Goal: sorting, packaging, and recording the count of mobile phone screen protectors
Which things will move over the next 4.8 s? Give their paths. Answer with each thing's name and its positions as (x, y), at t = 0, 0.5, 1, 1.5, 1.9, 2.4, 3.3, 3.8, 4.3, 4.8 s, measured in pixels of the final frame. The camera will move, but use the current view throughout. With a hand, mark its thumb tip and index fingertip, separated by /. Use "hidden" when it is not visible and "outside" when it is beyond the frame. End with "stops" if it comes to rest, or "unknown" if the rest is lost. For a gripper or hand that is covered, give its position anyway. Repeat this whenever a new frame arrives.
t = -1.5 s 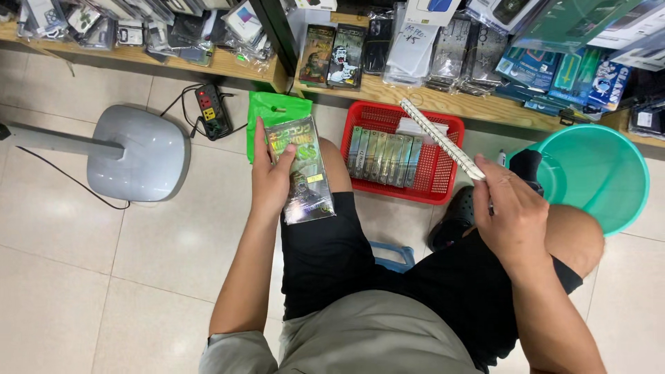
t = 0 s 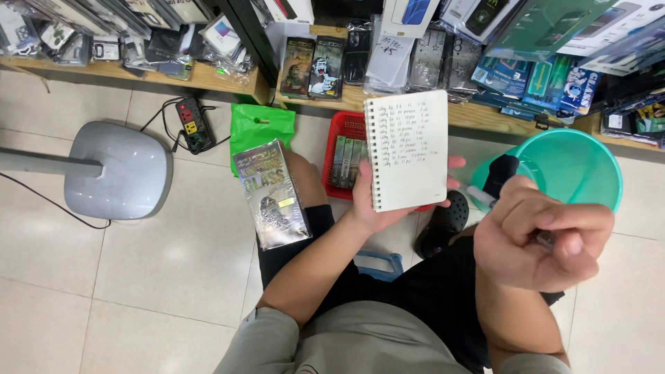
white spiral notebook: (407, 151) (405, 161) (403, 159) (423, 161) (420, 161) (418, 168) (419, 172) stops
grey ballpoint pen: (525, 226) (515, 136) (508, 180) (453, 208) (453, 218) (444, 223) (444, 223) (444, 223) (448, 224) (450, 225)
left hand: (361, 164)/(438, 136) (379, 181)/(432, 145) (379, 179)/(431, 146) (387, 165)/(426, 160) (384, 168)/(419, 161) (374, 165)/(417, 151) (372, 168)/(418, 156) stops
right hand: (567, 233)/(546, 225) (556, 118)/(537, 105) (558, 136)/(521, 169) (441, 203)/(422, 190) (413, 201)/(418, 198) (406, 195)/(413, 199) (406, 195)/(411, 199) (407, 191)/(412, 200) (411, 191)/(416, 201) (414, 190)/(420, 202)

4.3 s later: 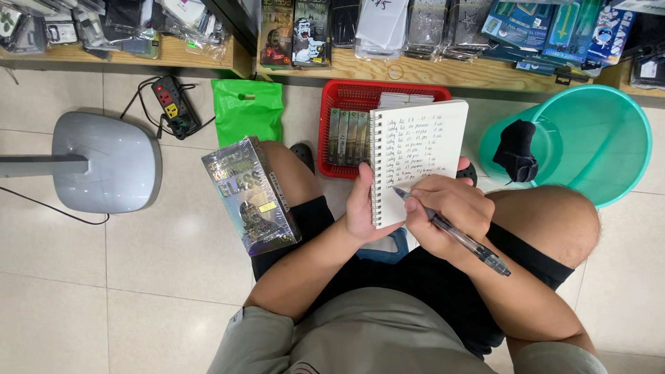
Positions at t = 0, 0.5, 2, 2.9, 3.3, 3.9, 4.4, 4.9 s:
grey ballpoint pen: (452, 231) (455, 233) (461, 233) (459, 231) (464, 232) (470, 231) (466, 227) (468, 225)
right hand: (408, 193)/(414, 203) (412, 193)/(419, 206) (417, 195)/(423, 205) (417, 191)/(424, 205) (422, 190)/(429, 207) (426, 190)/(434, 206) (422, 186)/(429, 202) (426, 185)/(435, 204)

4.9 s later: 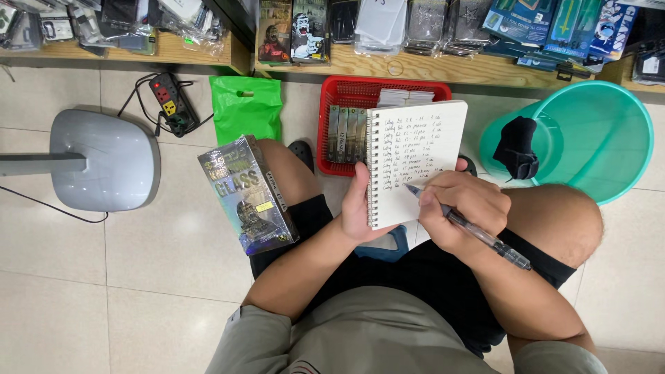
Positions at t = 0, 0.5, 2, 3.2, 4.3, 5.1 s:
white spiral notebook: (416, 163) (413, 163) (409, 161) (408, 160) (410, 160) (503, 103)
grey ballpoint pen: (468, 226) (473, 226) (476, 224) (479, 223) (477, 170) (577, 146)
left hand: (363, 163)/(408, 137) (359, 159)/(407, 135) (357, 156)/(405, 127) (356, 155)/(404, 124) (365, 158)/(415, 131) (297, 251)/(243, 219)
right hand: (424, 186)/(434, 205) (426, 185)/(434, 203) (431, 182)/(437, 200) (435, 179)/(443, 203) (445, 148)/(456, 153) (534, 112)/(537, 105)

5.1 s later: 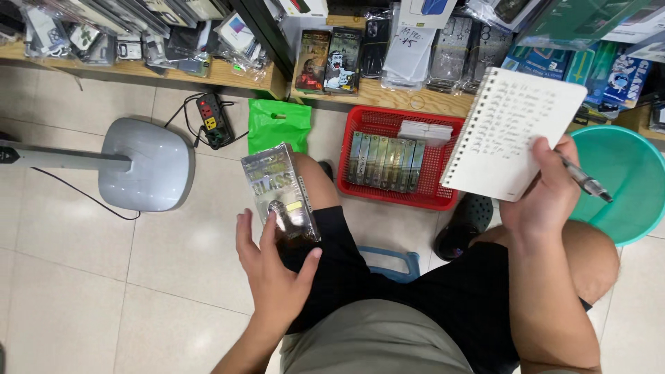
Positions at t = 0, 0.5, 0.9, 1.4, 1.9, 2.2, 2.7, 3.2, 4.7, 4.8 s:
holographic screen protector pack with yellow sticker: (281, 195) (271, 169) (298, 81) (312, 55) stops
white spiral notebook: (512, 135) (492, 138) (473, 139) (426, 145) (481, 131) (645, 142) (592, 102) (588, 81) (594, 79) (594, 79)
grey ballpoint pen: (580, 177) (549, 167) (528, 162) (469, 157) (539, 152) outside (620, 110) (590, 98) (593, 80) (593, 80)
left hand: (316, 249)/(273, 215) (295, 215)/(255, 175) (306, 113)/(289, 85) (329, 96)/(308, 60) (317, 98)/(308, 61) (310, 95)/(307, 60) (280, 161)/(281, 151) (311, 166)/(301, 143) (465, 252)/(447, 180) (441, 209)/(430, 158)
right hand: (540, 145)/(544, 139) (515, 140)/(521, 145) (498, 139)/(504, 145) (445, 147)/(449, 149) (506, 135)/(508, 137) outside (608, 106)/(621, 104) (606, 95)/(608, 91) (464, 179)/(444, 137) (448, 198)/(437, 158)

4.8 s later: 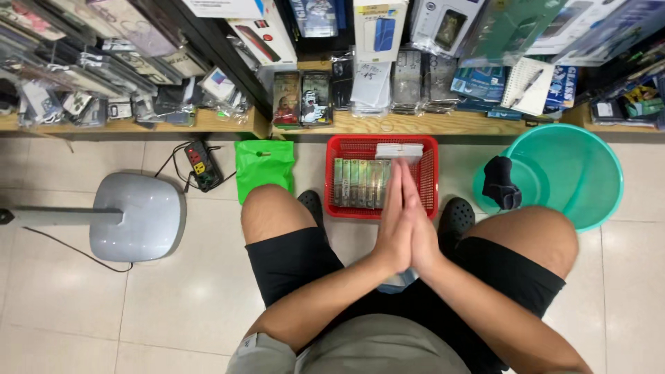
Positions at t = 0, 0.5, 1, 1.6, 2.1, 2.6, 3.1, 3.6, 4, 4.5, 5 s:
holographic screen protector pack with white label: (396, 182) (396, 182) (396, 182) (406, 185) (401, 141) (364, 129) (374, 161) (368, 157) (363, 160) (351, 158) (356, 155)
dark cleaning cloth: (501, 183) (501, 183) (501, 183) (501, 183) (501, 183) (501, 183) (501, 183) (509, 174) (489, 117) (419, 146) (432, 148)
left hand: (407, 202)/(393, 163) (425, 243)/(421, 219) (418, 289)/(412, 273) (412, 278)/(410, 255) (392, 206)/(377, 177) (399, 156)/(347, 110) (345, 144)/(402, 138) (334, 143)/(391, 140) (328, 147)/(386, 133) (320, 149)/(367, 133) (331, 134)/(374, 125)
right hand: (412, 193)/(401, 163) (424, 155)/(421, 152) (388, 196)/(397, 182) (403, 199)/(420, 187) (395, 162)/(406, 154) (386, 175)/(393, 149) (509, 180)/(515, 160) (516, 177)/(518, 165) (519, 120)/(502, 104) (465, 143)/(421, 131) (437, 168)/(427, 169)

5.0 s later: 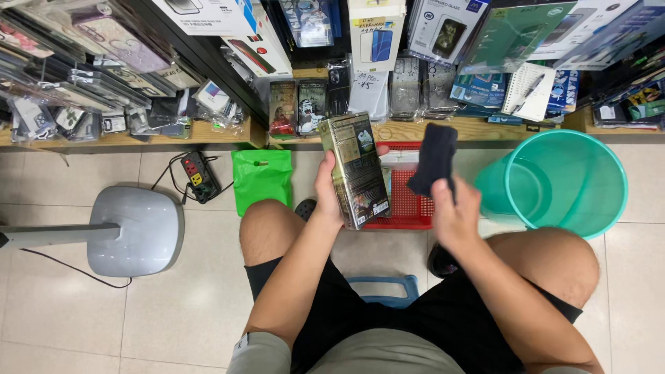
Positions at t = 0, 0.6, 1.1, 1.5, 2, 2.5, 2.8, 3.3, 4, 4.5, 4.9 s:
holographic screen protector pack with white label: (355, 170) (391, 203) (401, 198) (379, 191) (359, 156) (399, 181) (398, 186) (351, 157) (396, 184) (370, 167) (370, 174)
dark cleaning cloth: (433, 161) (396, 148) (406, 141) (425, 157) (364, 194) (402, 149) (416, 143) (383, 194) (426, 159) (419, 170) (386, 177)
left hand: (329, 149)/(373, 138) (380, 180)/(407, 165) (402, 178)/(402, 144) (365, 170)/(377, 143) (344, 142)/(330, 116) (391, 172)/(370, 135) (420, 195)/(367, 137) (327, 155)/(348, 138) (390, 184)/(378, 156) (359, 161)/(346, 136) (339, 153)/(371, 153)
right hand: (439, 181)/(428, 182) (380, 203)/(396, 141) (427, 146)/(423, 118) (452, 139)/(412, 140) (372, 215)/(364, 188) (397, 167)/(418, 125) (424, 143)/(416, 129) (396, 188)/(387, 166) (432, 152)/(434, 123) (441, 159)/(431, 146) (384, 221)/(371, 190)

